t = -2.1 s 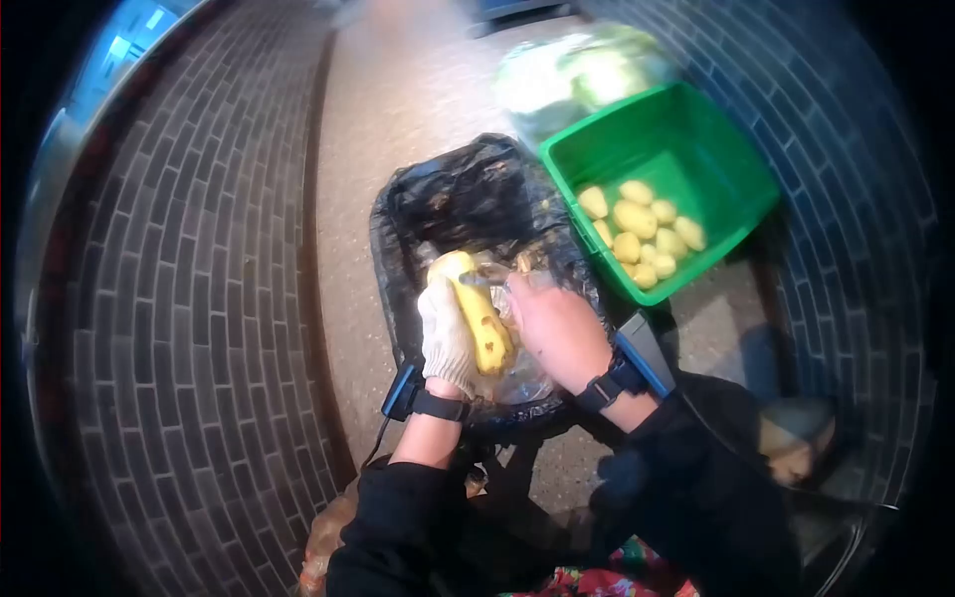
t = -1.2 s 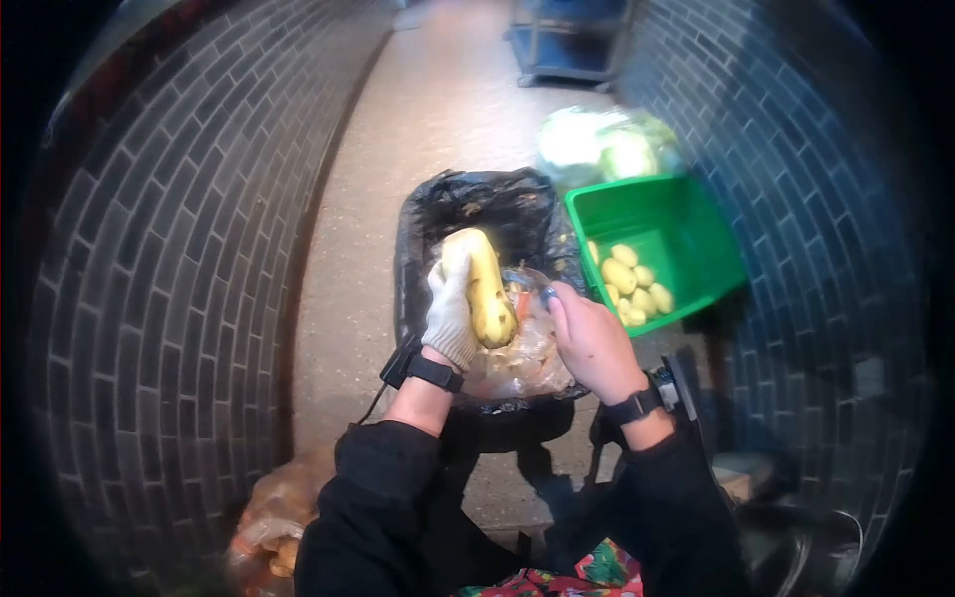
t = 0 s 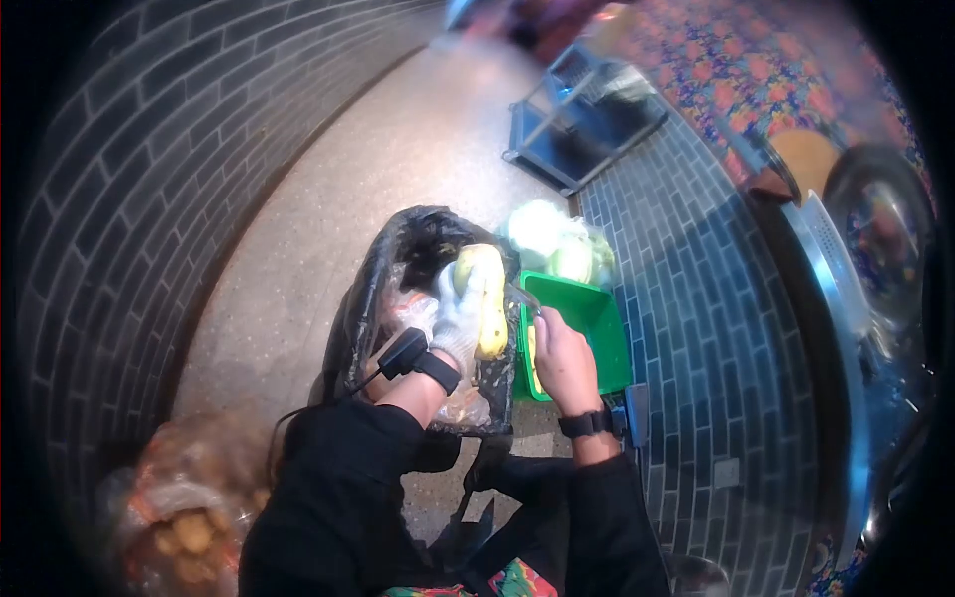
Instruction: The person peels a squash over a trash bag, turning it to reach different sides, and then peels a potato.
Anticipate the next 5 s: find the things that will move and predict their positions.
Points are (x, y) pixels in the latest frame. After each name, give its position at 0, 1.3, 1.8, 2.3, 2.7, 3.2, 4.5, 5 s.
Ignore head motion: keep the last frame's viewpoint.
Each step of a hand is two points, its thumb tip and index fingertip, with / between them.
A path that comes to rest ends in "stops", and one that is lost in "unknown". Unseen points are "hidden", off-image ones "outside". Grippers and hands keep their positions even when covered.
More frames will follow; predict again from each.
long yellow potato: (486, 298) (484, 303) (479, 336) (488, 339) (475, 336) (455, 318) (442, 311) (462, 297)
metal vegetable peeler: (525, 300) (533, 325) (522, 319) (517, 325) (503, 327) (490, 342) (492, 335) (505, 338)
left hand: (484, 283)/(464, 261) (484, 274)/(486, 271) (488, 308)/(477, 307) (497, 304)/(488, 315) (484, 299)/(478, 311) (464, 284)/(457, 297) (437, 275)/(430, 289) (464, 260)/(469, 282)
right hand: (539, 320)/(541, 319) (530, 330)/(525, 328) (530, 336)/(524, 339) (521, 344)/(520, 347) (508, 350)/(508, 349) (500, 375)/(501, 358) (500, 359)/(500, 353) (514, 356)/(510, 357)

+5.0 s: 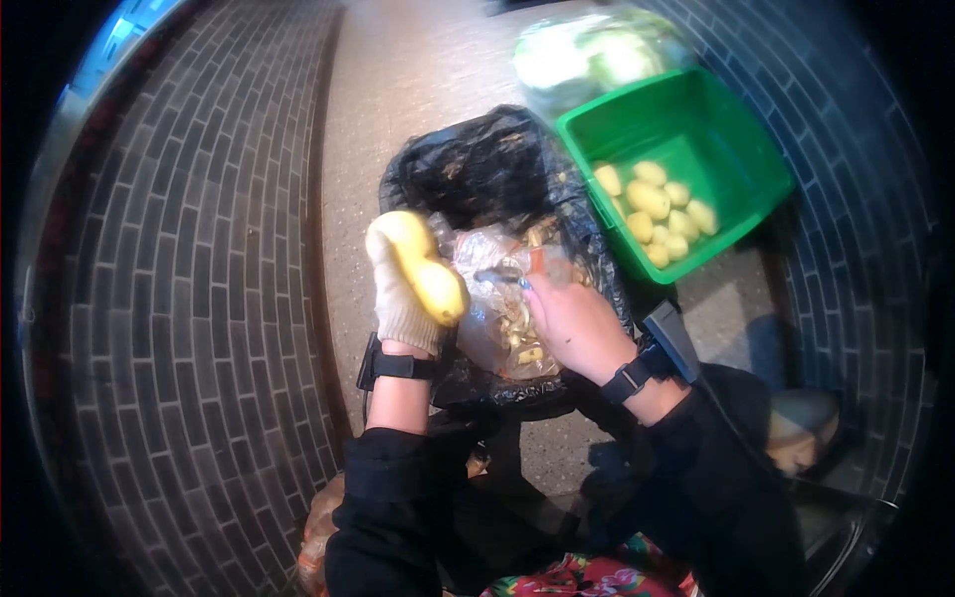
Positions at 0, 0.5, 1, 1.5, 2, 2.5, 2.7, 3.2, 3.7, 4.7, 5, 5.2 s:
long yellow potato: (419, 266) (481, 285) (439, 273) (470, 278) (438, 275) (428, 277) (419, 275) (416, 265) (486, 285) (414, 266) (460, 265) (495, 282)
metal vegetable peeler: (504, 278) (508, 237) (484, 289) (503, 232) (477, 291) (477, 292) (478, 301) (511, 270) (512, 230) (486, 330) (512, 238) (514, 229)
left hand: (374, 237)/(427, 233) (450, 240)/(482, 247) (397, 242)/(411, 246) (434, 237)/(456, 237) (403, 243)/(406, 250) (379, 257)/(417, 256) (369, 265)/(414, 256) (369, 235)/(424, 231) (452, 241)/(488, 247) (370, 241)/(406, 243) (418, 224)/(465, 235) (462, 230)/(498, 238)
right hand: (529, 299)/(533, 295) (533, 259)/(539, 257) (508, 314)/(518, 312) (531, 260)/(539, 256) (503, 316)/(512, 307) (502, 320)/(508, 300) (504, 329)/(510, 310) (530, 291)/(536, 290) (535, 253)/(543, 252) (514, 339)/(522, 336) (539, 264)/(544, 257) (539, 257)/(547, 252)

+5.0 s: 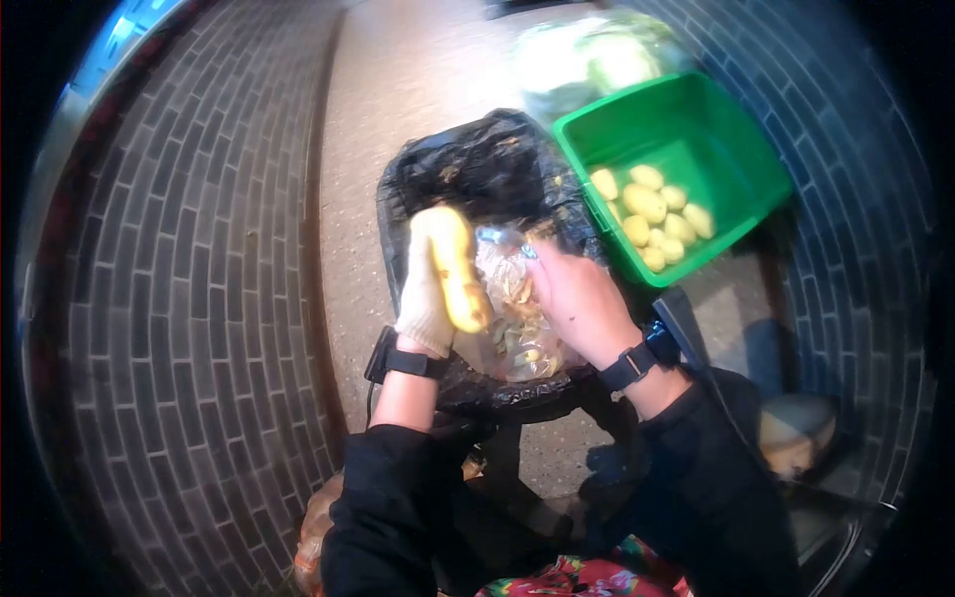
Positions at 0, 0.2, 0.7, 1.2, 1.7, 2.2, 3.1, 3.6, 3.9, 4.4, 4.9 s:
long yellow potato: (455, 269) (490, 286) (438, 273) (425, 264) (426, 275) (439, 264) (483, 287) (487, 292) (451, 273) (422, 246) (481, 271)
metal vegetable peeler: (506, 242) (508, 233) (479, 296) (498, 274) (476, 303) (497, 272) (508, 239) (498, 252) (483, 284) (501, 284) (518, 218)
left hand: (413, 228)/(460, 239) (457, 233)/(493, 242) (403, 239)/(438, 239) (381, 236)/(419, 237) (388, 246)/(413, 247) (399, 228)/(444, 226) (462, 245)/(484, 253) (459, 242)/(488, 247) (425, 237)/(452, 234) (368, 220)/(412, 207) (441, 234)/(480, 233)
right hand: (532, 268)/(538, 261) (533, 260)/(541, 255) (504, 321)/(511, 313) (525, 303)/(530, 295) (504, 328)/(511, 318) (529, 284)/(534, 279) (530, 263)/(534, 267) (518, 277)/(526, 275) (508, 312)/(516, 308) (531, 305)/(536, 301) (546, 240)/(549, 240)

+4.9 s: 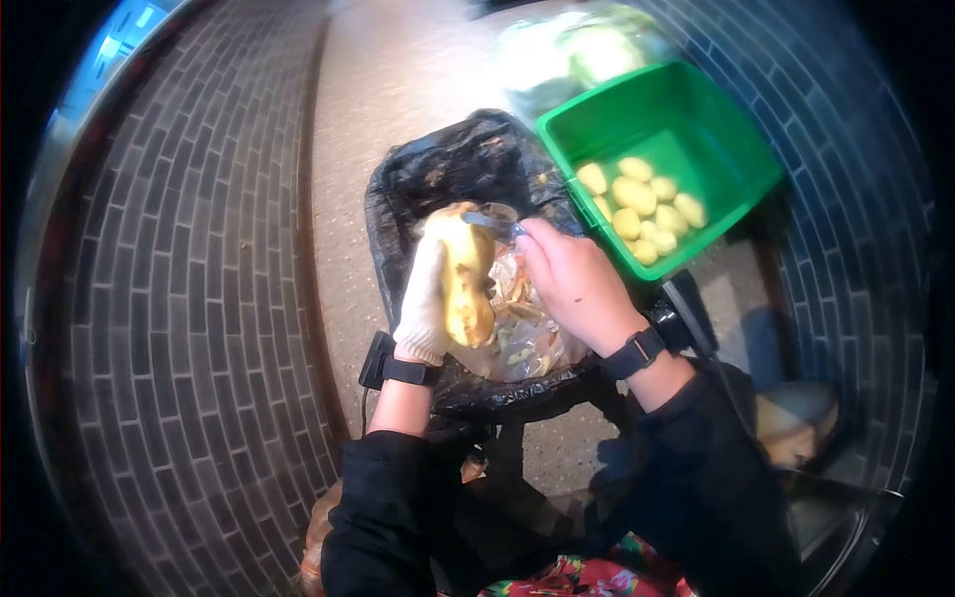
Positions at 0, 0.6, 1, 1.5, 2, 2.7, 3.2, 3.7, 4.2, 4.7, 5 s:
long yellow potato: (464, 275) (437, 265) (465, 273) (457, 274) (471, 276) (457, 274) (396, 263) (450, 265) (405, 260) (434, 262) (366, 257)
metal vegetable peeler: (494, 221) (465, 284) (493, 216) (478, 248) (498, 214) (477, 255) (486, 332) (487, 239) (487, 325) (466, 276) (493, 337)
left hand: (421, 241)/(461, 237) (395, 238)/(434, 242) (443, 242)/(448, 217) (417, 241)/(433, 233) (431, 241)/(468, 237) (411, 238)/(452, 232) (344, 244)/(389, 233) (402, 232)/(447, 223) (356, 234)/(393, 226) (386, 233)/(417, 223) (307, 244)/(348, 229)
right hand: (522, 242)/(527, 241) (490, 309)/(500, 308) (519, 238)/(528, 238) (500, 279)/(509, 276) (523, 232)/(531, 234) (498, 285)/(511, 281) (499, 342)/(511, 341) (514, 262)/(519, 256) (500, 341)/(511, 338) (490, 300)/(496, 292) (501, 342)/(512, 340)

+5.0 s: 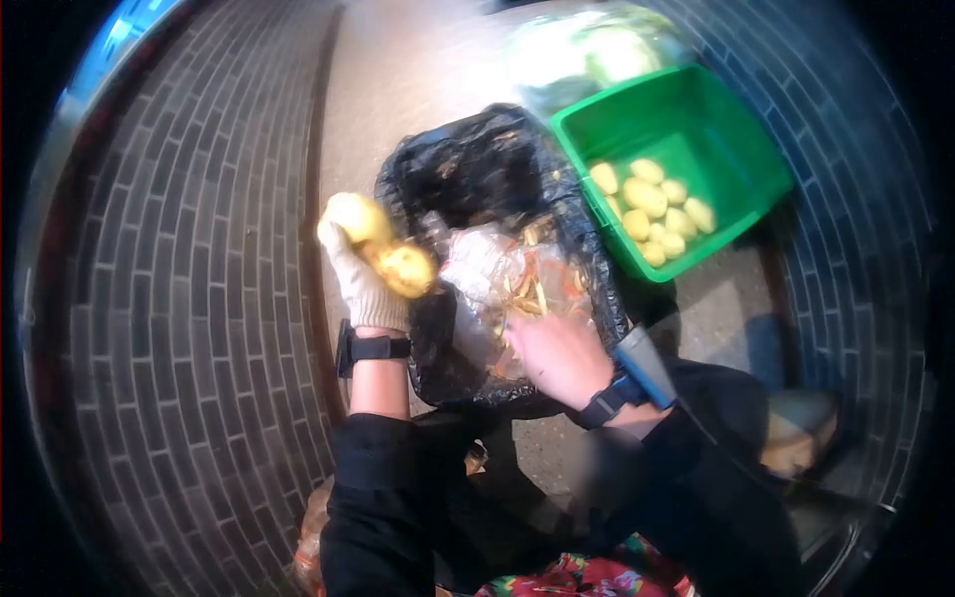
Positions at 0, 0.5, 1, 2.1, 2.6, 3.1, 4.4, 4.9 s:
long yellow potato: (378, 245) (435, 260) (442, 264) (451, 270) (460, 271) (448, 271) (431, 259) (442, 271)
metal vegetable peeler: (503, 331) (471, 292) (480, 265) (471, 265) (469, 249) (468, 292) (483, 264) (468, 291)
left hand: (317, 229)/(360, 216) (407, 224)/(396, 227) (408, 226)/(410, 218) (410, 230)/(436, 223) (429, 230)/(442, 222) (419, 236)/(413, 236) (405, 226)/(410, 217) (421, 237)/(421, 234)
right hand: (512, 337)/(522, 335) (499, 321)/(508, 312) (509, 287)/(515, 282) (499, 289)/(506, 278) (499, 277)/(503, 262) (494, 318)/(502, 306) (513, 289)/(517, 281) (493, 317)/(501, 306)

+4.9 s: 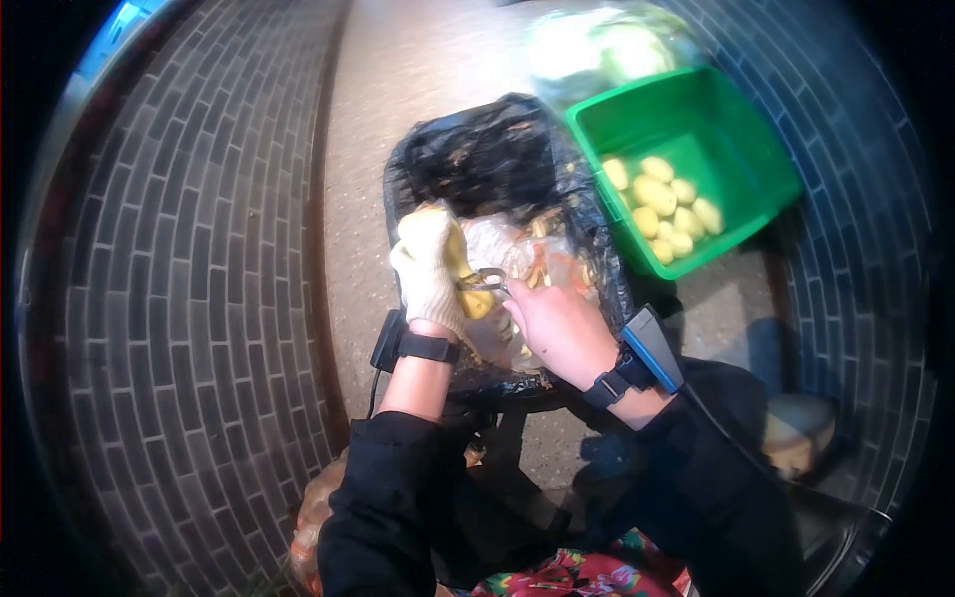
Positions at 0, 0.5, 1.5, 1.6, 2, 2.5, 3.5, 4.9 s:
long yellow potato: (455, 258) (454, 243) (397, 232) (393, 229) (484, 258) (457, 239) (452, 254) (484, 260)
metal vegetable peeler: (483, 279) (518, 239) (511, 351) (520, 303) (516, 204) (493, 261) (492, 278) (504, 217)
left hand: (436, 222)/(435, 219) (406, 205)/(440, 197) (334, 211)/(388, 196) (325, 215)/(383, 198) (434, 212)/(489, 210) (410, 202)/(446, 194) (421, 212)/(435, 208) (451, 217)/(482, 214)
right hand: (509, 306)/(517, 295) (546, 263)/(553, 262) (521, 351)/(531, 355) (532, 318)/(542, 320) (543, 231)/(547, 230) (523, 292)/(531, 289) (518, 304)/(525, 297) (532, 245)/(540, 248)

